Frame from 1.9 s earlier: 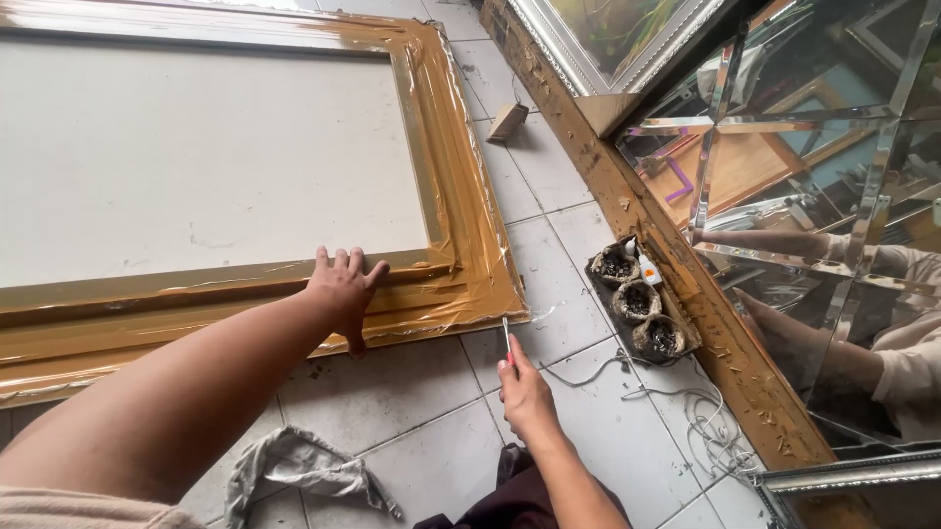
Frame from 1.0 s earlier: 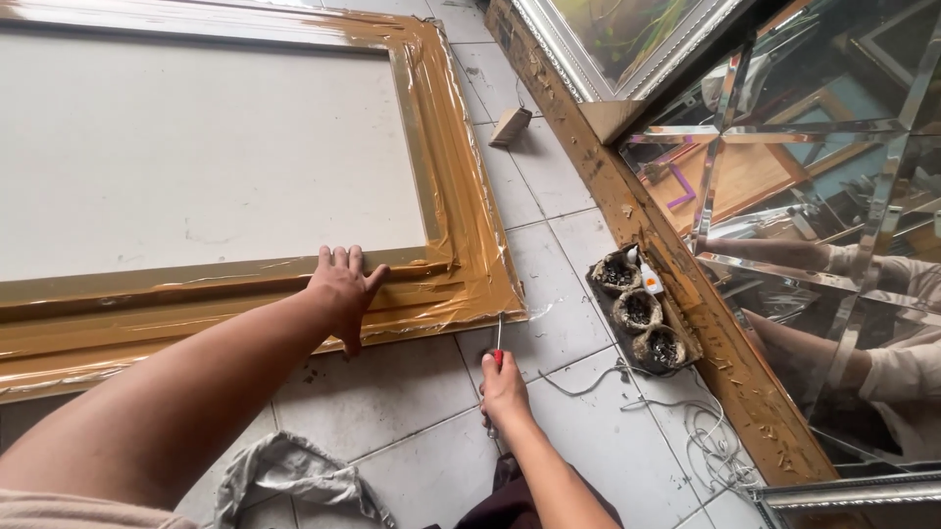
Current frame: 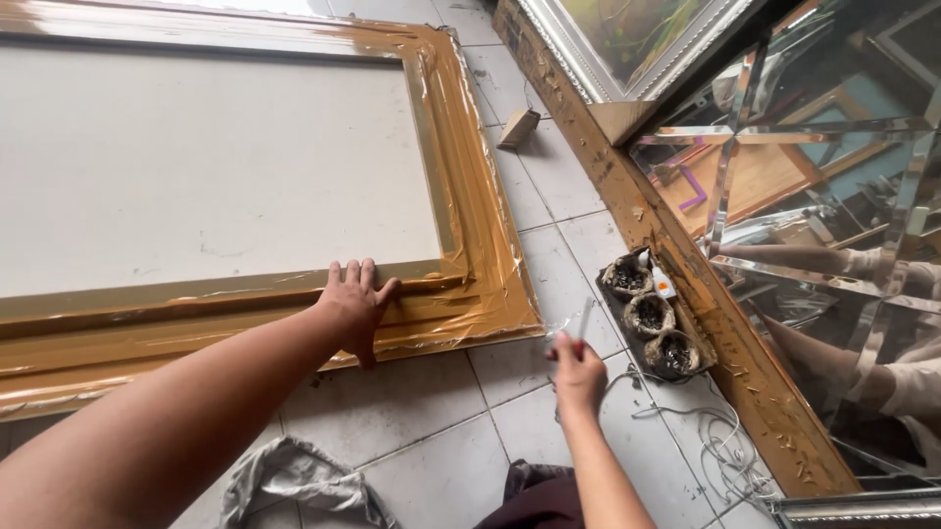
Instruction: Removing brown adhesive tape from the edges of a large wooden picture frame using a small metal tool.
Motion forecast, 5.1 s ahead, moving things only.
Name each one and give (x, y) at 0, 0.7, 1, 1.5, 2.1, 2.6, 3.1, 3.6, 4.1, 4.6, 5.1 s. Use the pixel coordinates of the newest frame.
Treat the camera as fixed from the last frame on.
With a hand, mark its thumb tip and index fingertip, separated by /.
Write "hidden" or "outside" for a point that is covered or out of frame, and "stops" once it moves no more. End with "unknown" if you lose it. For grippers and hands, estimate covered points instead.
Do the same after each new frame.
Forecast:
screwdriver with red and dark handle: (578, 348) (535, 345) (520, 363) (512, 370) (510, 362) (489, 360) (515, 373) (516, 373) (502, 368) (498, 370) (513, 361)
left hand: (364, 376)/(395, 277) (365, 374)/(403, 332) (376, 392)/(402, 330) (377, 401)/(400, 334) (372, 366)/(398, 260) (375, 381)/(399, 271) (391, 370)/(424, 275) (396, 378)/(426, 276) (388, 364)/(427, 276) stops
right hand: (561, 337)/(554, 355) (520, 341)/(525, 340) (516, 375)/(524, 343) (512, 380)/(510, 352) (506, 379)/(514, 350) (485, 361)/(492, 337) (515, 381)/(515, 357) (517, 379)/(514, 355) (497, 372)/(501, 351) (497, 367)/(479, 370) (509, 335)/(490, 379)

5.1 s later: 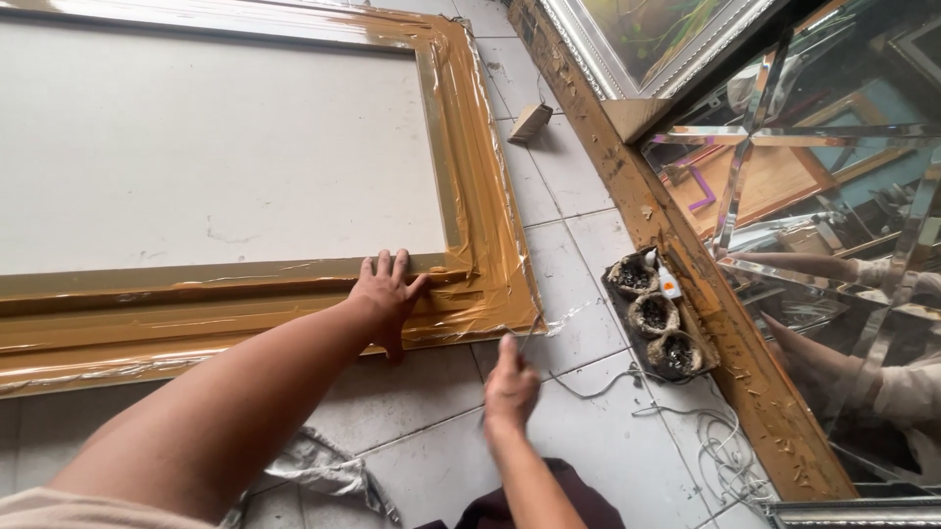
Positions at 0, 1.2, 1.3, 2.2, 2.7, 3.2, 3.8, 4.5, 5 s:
screwdriver with red and dark handle: (518, 363) (527, 323) (528, 321) (520, 318) (564, 311) (539, 342) (514, 373) (501, 376) (510, 366)
left hand: (393, 363)/(427, 274) (396, 368)/(424, 273) (396, 370)/(423, 274) (397, 367)/(423, 273) (395, 367)/(423, 272) (395, 359)/(407, 269) (371, 354)/(370, 260) (359, 369)/(390, 263) (368, 374)/(397, 268)
right hand: (514, 337)/(494, 381) (501, 328)/(506, 332) (494, 330)/(507, 327) (503, 325)/(508, 333) (545, 308)/(543, 316) (524, 354)/(532, 343) (512, 384)/(512, 356) (506, 381)/(499, 357) (510, 375)/(510, 352)

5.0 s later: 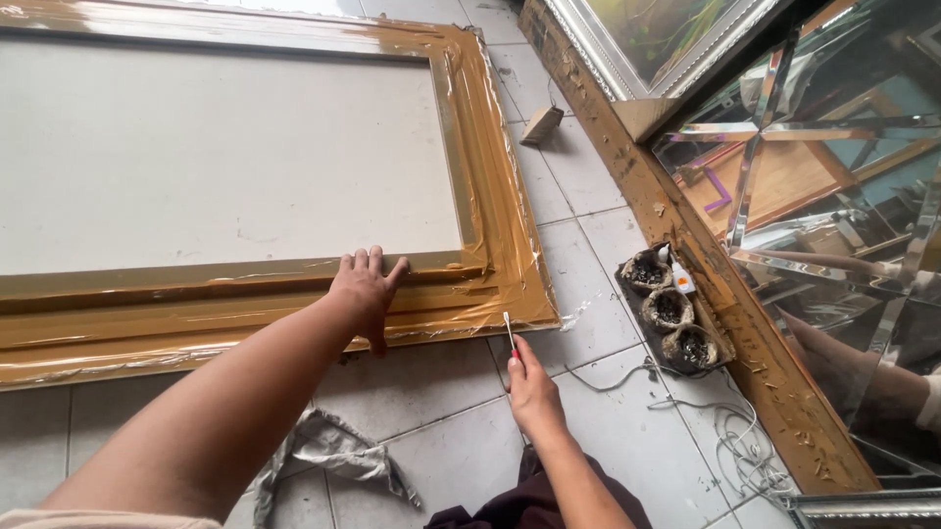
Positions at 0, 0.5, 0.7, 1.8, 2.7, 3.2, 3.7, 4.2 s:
screwdriver with red and dark handle: (515, 353) (518, 360) (518, 360) (503, 361) (555, 318) (510, 309) (517, 309) (509, 311)
left hand: (378, 359)/(406, 258) (379, 355)/(404, 258) (378, 354)/(403, 258) (364, 350)/(394, 253) stops
right hand: (515, 361)/(515, 340) (521, 369)/(517, 350) (520, 369)/(517, 349) (508, 349)/(490, 345) (538, 302)/(537, 329) (486, 317)/(495, 316) (498, 313)/(502, 314) (495, 314)/(502, 319)

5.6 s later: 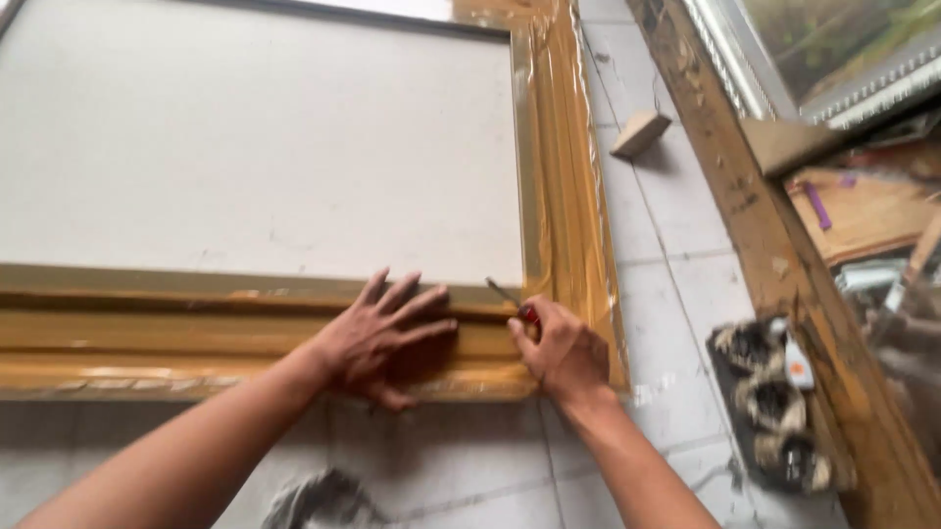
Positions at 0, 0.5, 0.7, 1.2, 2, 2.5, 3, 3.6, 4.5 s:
screwdriver with red and dark handle: (528, 313) (477, 275) (467, 235) (448, 154) (578, 276) (609, 334) (573, 379) (588, 374) (574, 363)
left hand: (407, 410)/(457, 321) (432, 396)/(456, 315) (441, 384)/(459, 320) (452, 347)/(464, 293) (466, 336)/(471, 276) (463, 316)/(457, 280) (426, 375)/(440, 335) (420, 440)/(451, 388) (464, 421)/(484, 367)
right hand: (514, 324)/(524, 318) (472, 286)/(478, 289) (458, 230)/(437, 235) (449, 147)/(426, 117) (554, 279)/(555, 298) (607, 348)/(619, 364) (575, 396)/(571, 372) (588, 387)/(587, 380) (575, 376)/(580, 371)

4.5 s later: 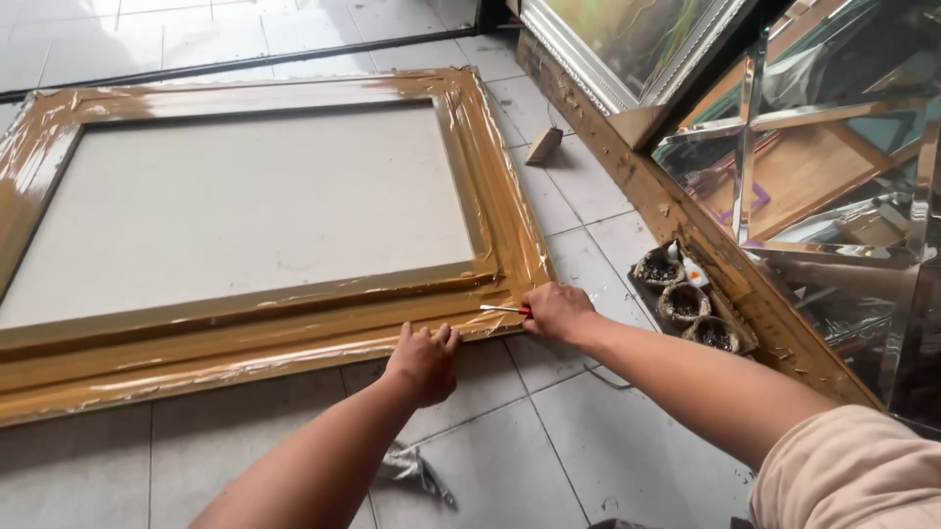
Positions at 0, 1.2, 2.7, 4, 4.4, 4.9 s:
screwdriver with red and dark handle: (525, 312) (515, 303) (588, 314) (584, 283) (538, 327) (540, 333)
left hand: (445, 379)/(453, 333) (440, 374)/(453, 329) (447, 373)/(457, 330) (427, 390)/(452, 345) (430, 345)/(430, 266) (425, 345)/(416, 261)
right hand: (528, 321)/(532, 317) (521, 316)/(522, 311) (572, 333)/(600, 337) (570, 297)/(579, 287) (538, 336)/(538, 314) (542, 348)/(535, 327)

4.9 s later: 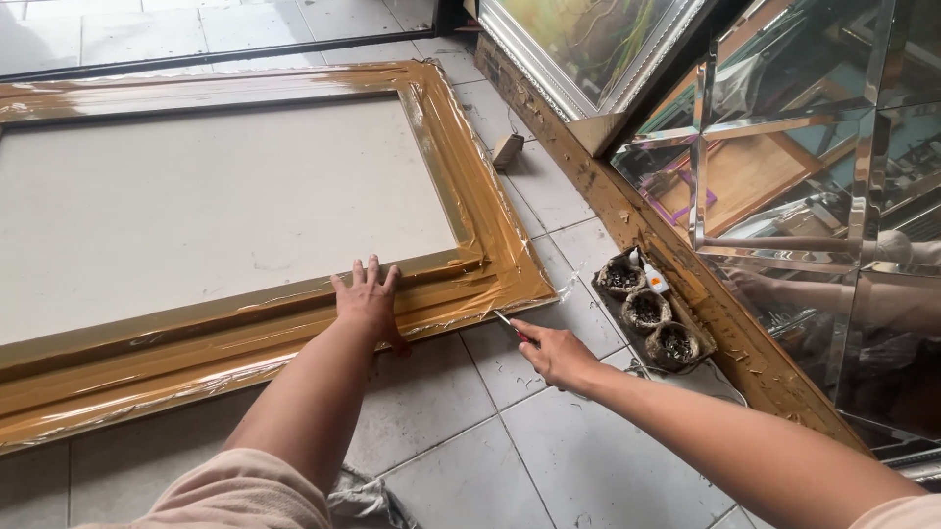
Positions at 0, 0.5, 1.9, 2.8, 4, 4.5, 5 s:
screwdriver with red and dark handle: (522, 335) (524, 336) (507, 351) (502, 314) (518, 346) stops
left hand: (405, 353)/(394, 267) (403, 356)/(395, 268) (407, 358)/(398, 274) (339, 378)/(345, 349) (395, 368)/(406, 277) stops
right hand: (526, 350)/(516, 329) (527, 348)/(516, 325) (502, 344)/(509, 375) (507, 330)/(511, 323) (519, 348)/(517, 353) stops

